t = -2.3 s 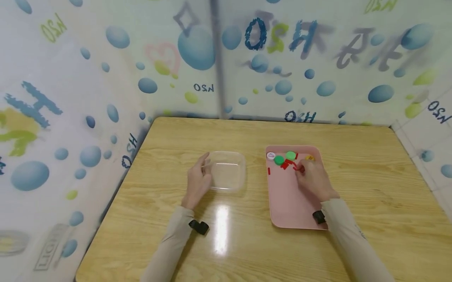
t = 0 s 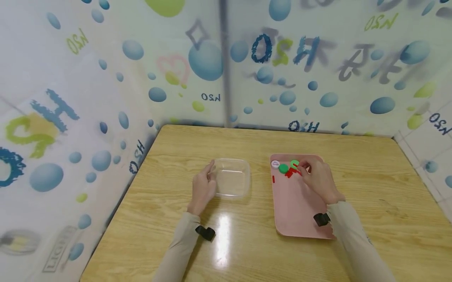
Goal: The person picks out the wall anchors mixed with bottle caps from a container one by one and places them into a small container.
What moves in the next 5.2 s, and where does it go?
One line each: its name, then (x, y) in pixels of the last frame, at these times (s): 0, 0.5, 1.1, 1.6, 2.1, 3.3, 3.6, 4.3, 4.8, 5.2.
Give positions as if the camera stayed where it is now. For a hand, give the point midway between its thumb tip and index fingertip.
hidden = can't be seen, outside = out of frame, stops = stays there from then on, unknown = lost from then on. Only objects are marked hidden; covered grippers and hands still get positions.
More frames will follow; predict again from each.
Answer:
red wall anchor: (296, 165) (286, 164) (273, 163) (260, 163) (245, 165) (227, 187) stops
right hand: (296, 168) (284, 167) (270, 165) (257, 166) (243, 168) (233, 166) (245, 161) (266, 159) (278, 157) (291, 157)

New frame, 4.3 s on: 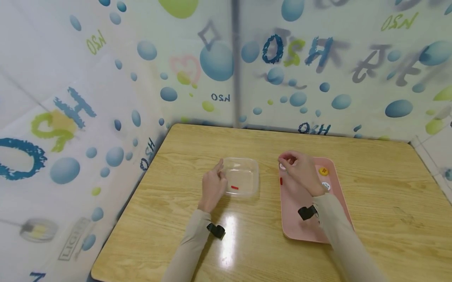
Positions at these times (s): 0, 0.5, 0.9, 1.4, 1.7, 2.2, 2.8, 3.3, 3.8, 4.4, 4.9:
red wall anchor: (309, 176) (309, 176) (309, 176) (309, 176) (309, 176) (309, 174) (308, 174) (310, 169) (309, 164) (302, 161) (293, 160)
right hand: (275, 160) (287, 159) (300, 159) (312, 162) (311, 167) (307, 176) (308, 177) (310, 169) (310, 165) (301, 163) (292, 163)

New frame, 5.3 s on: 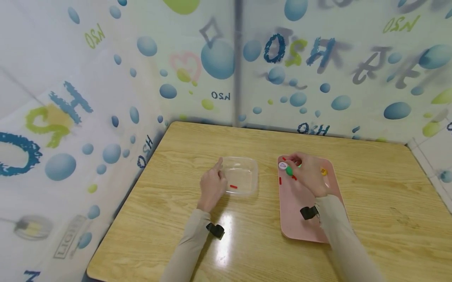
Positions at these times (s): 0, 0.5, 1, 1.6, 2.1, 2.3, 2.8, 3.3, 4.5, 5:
red wall anchor: (285, 158) (273, 159) (257, 160) (240, 166) (238, 178) stops
right hand: (282, 162) (272, 161) (256, 162) (238, 167) (245, 166) (249, 163) (260, 163) (276, 161) (278, 179) (282, 180)

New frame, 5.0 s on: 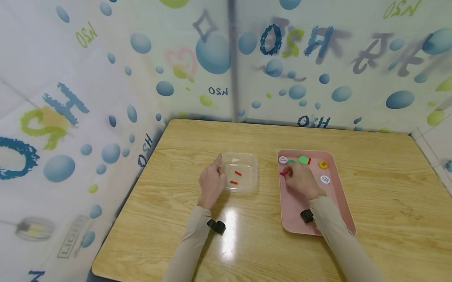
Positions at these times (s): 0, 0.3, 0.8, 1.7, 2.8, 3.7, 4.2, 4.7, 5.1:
red wall anchor: (282, 174) (282, 174) (285, 166) (285, 158) (250, 159) (240, 170) stops
right hand: (282, 175) (282, 176) (284, 169) (283, 160) (248, 162) (249, 161) (264, 157) (286, 156) (301, 161)

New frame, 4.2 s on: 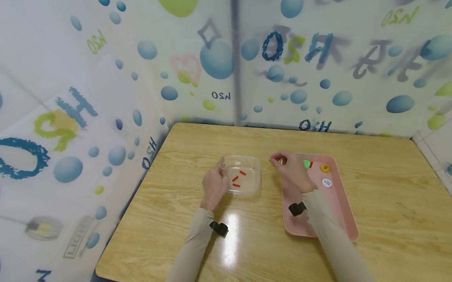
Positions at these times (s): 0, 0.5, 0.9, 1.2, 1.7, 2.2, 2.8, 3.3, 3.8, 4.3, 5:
right hand: (266, 160) (288, 159) (303, 163) (303, 168) (298, 174) (298, 174) (299, 176) (301, 176) (300, 175) (301, 175) (304, 169)

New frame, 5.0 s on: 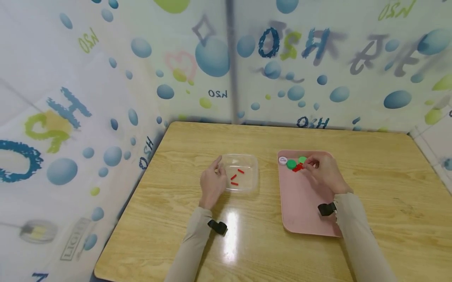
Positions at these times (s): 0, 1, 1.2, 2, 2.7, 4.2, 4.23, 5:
red wall anchor: (301, 165) (301, 156) (295, 156) (270, 157) (248, 160) (242, 173) stops
right hand: (301, 166) (300, 159) (295, 158) (269, 159) (247, 162) (265, 155) (266, 154) (300, 151)

